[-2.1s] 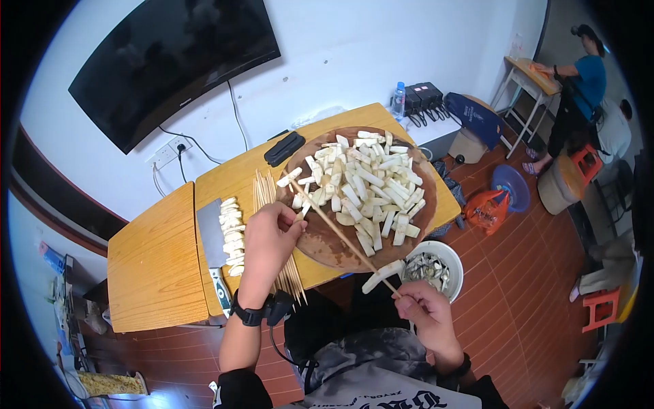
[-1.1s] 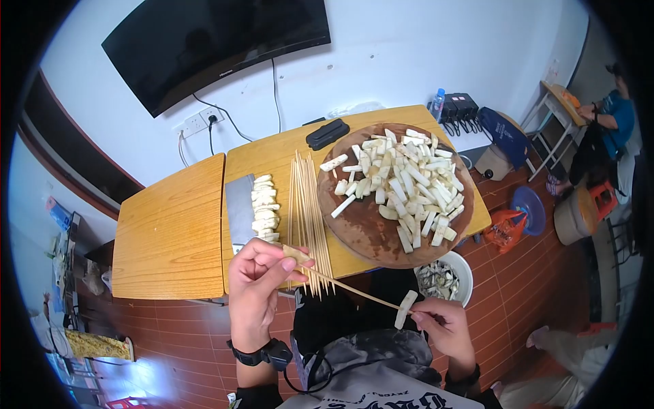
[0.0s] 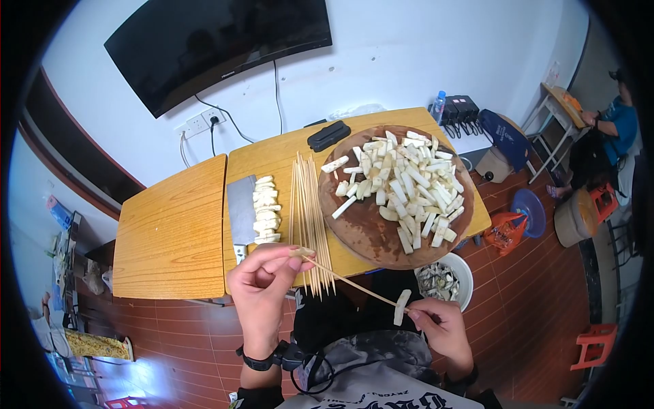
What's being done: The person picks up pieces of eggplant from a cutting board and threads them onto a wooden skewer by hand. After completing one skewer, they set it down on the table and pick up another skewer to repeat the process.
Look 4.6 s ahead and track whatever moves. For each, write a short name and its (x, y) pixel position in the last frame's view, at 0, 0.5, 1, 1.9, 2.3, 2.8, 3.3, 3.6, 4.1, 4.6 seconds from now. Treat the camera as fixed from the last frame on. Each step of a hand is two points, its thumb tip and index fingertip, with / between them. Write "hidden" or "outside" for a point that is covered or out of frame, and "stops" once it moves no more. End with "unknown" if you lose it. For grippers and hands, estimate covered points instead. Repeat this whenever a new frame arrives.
wooden skewer: (358, 285) (359, 285) (362, 286) (358, 291) (352, 298) (374, 296) (387, 278) (389, 280) (391, 276) (377, 286)
long curved eggplant strip: (402, 307) (404, 307) (405, 307) (399, 311) (397, 315) (412, 312) (424, 305) (425, 305) (428, 304) (417, 307)
thin brownish eggplant piece: (302, 252) (308, 250) (314, 254) (310, 262) (307, 273) (288, 259) (333, 179) (329, 185) stops
slim white eggplant strip: (344, 207) (344, 207) (344, 207) (344, 207) (344, 207) (344, 207) (344, 207) (344, 207) (346, 206) (318, 244)
left hand: (294, 259)/(294, 247) (302, 260)/(302, 250) (308, 265)/(308, 254) (306, 269)/(301, 249) (309, 287)/(309, 261) (297, 265)/(297, 250) (332, 181)/(329, 179) (329, 184)/(322, 179) (342, 214)/(337, 206) (319, 249)/(320, 235)
right hand: (414, 313)/(410, 312) (415, 311)/(412, 313) (416, 312)/(414, 314) (410, 315)/(408, 317) (406, 319)/(401, 321) (422, 317)/(418, 318) (433, 311)/(429, 312) (434, 311)/(429, 311) (436, 311)/(431, 312) (427, 312)/(422, 314)

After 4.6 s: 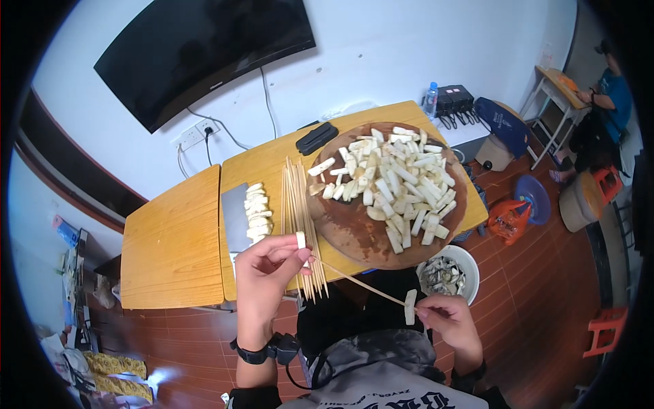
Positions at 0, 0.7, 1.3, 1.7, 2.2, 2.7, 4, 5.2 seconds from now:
wooden skewer: (368, 287) (355, 289) (352, 292) (351, 293) (352, 296) (354, 298) (358, 302) (350, 302)
slim white eggplant strip: (302, 248) (291, 261) (293, 265) (294, 267) (297, 273) (301, 278) (313, 287) (344, 301)
left hand: (303, 254)/(302, 240) (287, 271)/(286, 258) (286, 273)/(286, 259) (286, 275)/(287, 263) (291, 282)/(290, 269) (293, 288)/(292, 276) (305, 297)/(304, 284) (334, 307)/(337, 292)

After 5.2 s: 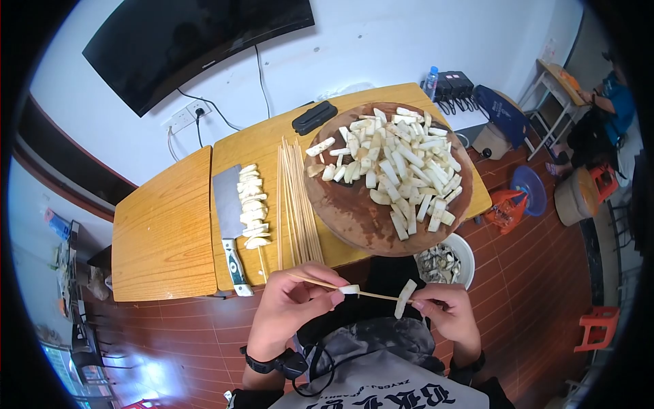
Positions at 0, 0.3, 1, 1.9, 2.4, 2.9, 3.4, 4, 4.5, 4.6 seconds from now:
wooden skewer: (353, 291) (355, 293) (354, 291) (402, 253) (415, 249) (405, 257) (362, 285) (357, 288) (352, 291) (351, 291)
long curved eggplant strip: (405, 299) (404, 300) (406, 300) (443, 284) (452, 282) (444, 286) (408, 299) stops
slim white eggplant strip: (347, 291) (349, 298) (343, 303) (333, 156) (326, 158) stops
thick eggplant strip: hidden hidden hidden hidden hidden (361, 207) (289, 258) (286, 264) stops
left hand: (338, 299)/(342, 283) (342, 307)/(347, 292) (340, 304)/(351, 279) (329, 157)/(332, 148) (388, 198)/(400, 186) (351, 198)/(358, 190) (279, 262)/(286, 241) (282, 272)/(280, 249) (282, 274)/(278, 253) (283, 275)/(279, 256)
right hand: (417, 302)/(414, 303) (415, 304)/(412, 303) (417, 303)/(413, 303) (450, 293)/(445, 291) (460, 292)/(454, 290) (452, 294)/(447, 293) (419, 304)/(413, 300) stops

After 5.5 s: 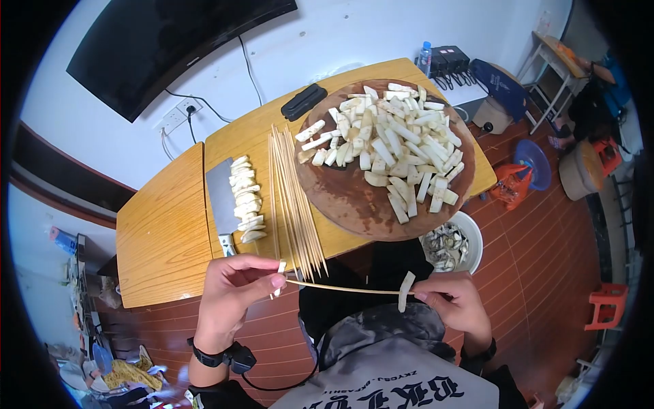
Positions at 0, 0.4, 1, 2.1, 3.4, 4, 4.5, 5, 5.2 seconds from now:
wooden skewer: (349, 289) (351, 292) (353, 295) (344, 300) (336, 309) (353, 291) (435, 223) (418, 223) (413, 225)
long curved eggplant strip: (406, 291) (406, 293) (408, 293) (401, 298) (392, 305) (417, 294) (479, 269) (468, 268) (464, 270)
thick eggplant strip: (279, 279) (284, 284) (292, 288) (330, 296) (383, 307) (408, 294) (472, 266) (461, 264) (458, 266)
left hand: (279, 280)/(276, 266) (285, 289)/(281, 272) (291, 293)/(289, 277) (327, 303)/(328, 288) (380, 313)/(381, 300) (375, 313)/(380, 283) (410, 219)/(390, 204) (376, 217)/(369, 207) (371, 219)/(365, 208)
right hand: (420, 294)/(415, 291) (422, 295)/(417, 292) (423, 295)/(419, 294) (418, 302)/(411, 297) (412, 311)/(402, 305) (431, 300)/(424, 293) (482, 278)/(476, 274) (470, 277)/(467, 273) (468, 278)/(465, 274)

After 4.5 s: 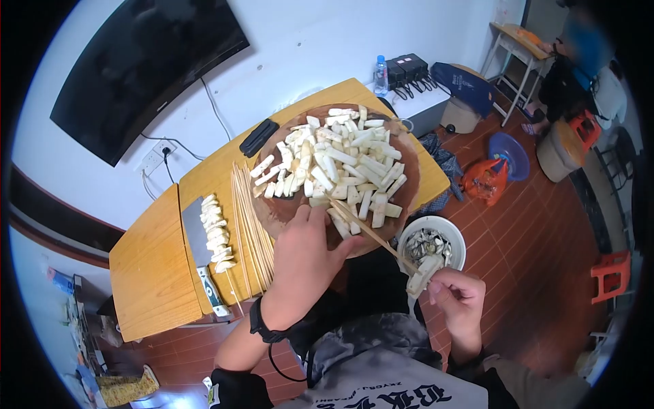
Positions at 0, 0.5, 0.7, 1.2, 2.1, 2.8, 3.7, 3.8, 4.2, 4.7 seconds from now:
wooden skewer: (376, 237) (360, 239) (356, 242) (338, 255) (318, 281) (317, 288) (318, 292) (317, 293) (319, 298) (315, 300)
long curved eggplant strip: (428, 276) (417, 276) (414, 278) (400, 281) (379, 293) (376, 295) stops
thick eggplant strip: (421, 274) (409, 273) (406, 275) (391, 278) (371, 292) (368, 295) (368, 296) stops
flat pale eggplant strip: hidden (315, 231) (311, 234) (264, 225) (244, 259) (245, 270) (251, 283) (255, 285) (265, 293) (277, 296)
left hand: (350, 237)/(328, 226) (317, 239)/(309, 231) (313, 242)/(307, 232) (261, 234)/(265, 205) (238, 264)/(238, 243) (242, 277)/(240, 258) (250, 287)/(249, 268) (251, 288)/(250, 270) (263, 298)/(260, 280) (272, 305)/(271, 286)
right hand: (433, 284)/(426, 281) (421, 285)/(417, 281) (419, 286)/(415, 283) (407, 287)/(400, 283) (391, 297)/(385, 293) (390, 300)/(384, 296) stops

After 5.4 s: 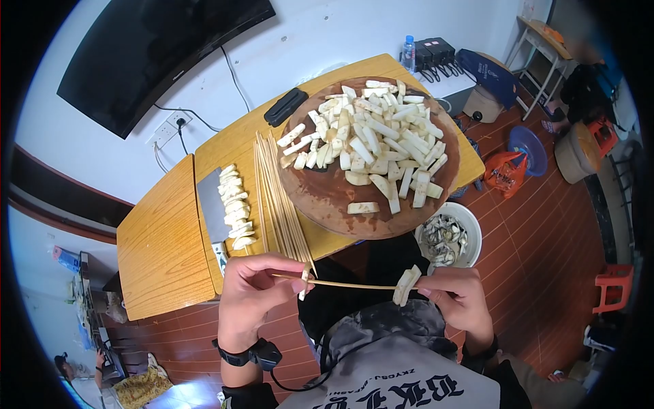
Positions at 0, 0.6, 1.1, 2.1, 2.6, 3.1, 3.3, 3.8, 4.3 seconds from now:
wooden skewer: (345, 284) (357, 279) (354, 283) (355, 284) (346, 283) (370, 266) (363, 265) (406, 228) (388, 247)
long curved eggplant strip: (410, 285) (419, 282) (418, 284) (417, 286) (410, 287) (426, 277) (428, 277) (460, 262) (447, 270)
thick eggplant strip: (402, 286) (411, 282) (410, 284) (410, 286) (403, 287) (419, 275) (420, 276) (453, 258) (440, 268)
flat pale eggplant strip: (305, 282) (282, 272) (278, 270) (287, 275) (310, 278) (292, 197) (302, 154) (309, 145) (309, 145)
short rectangular eggplant piece: (363, 208) (363, 208) (363, 208) (363, 208) (363, 208) (363, 208) (363, 208) (365, 208) (326, 201)
left hand: (302, 288)/(303, 267) (280, 279)/(278, 256) (273, 278)/(272, 254) (286, 283)/(280, 261) (306, 289)/(304, 265) (287, 204)/(287, 192) (300, 160)/(295, 154) (356, 209)/(357, 198) (326, 215)/(327, 196)
right hand: (431, 289)/(418, 285) (439, 285)/(429, 282) (436, 289)/(427, 285) (437, 289)/(425, 284) (431, 290)/(421, 286) (441, 280)/(436, 276) (442, 282)/(437, 279) (467, 269)/(463, 265) (457, 276)/(453, 272)

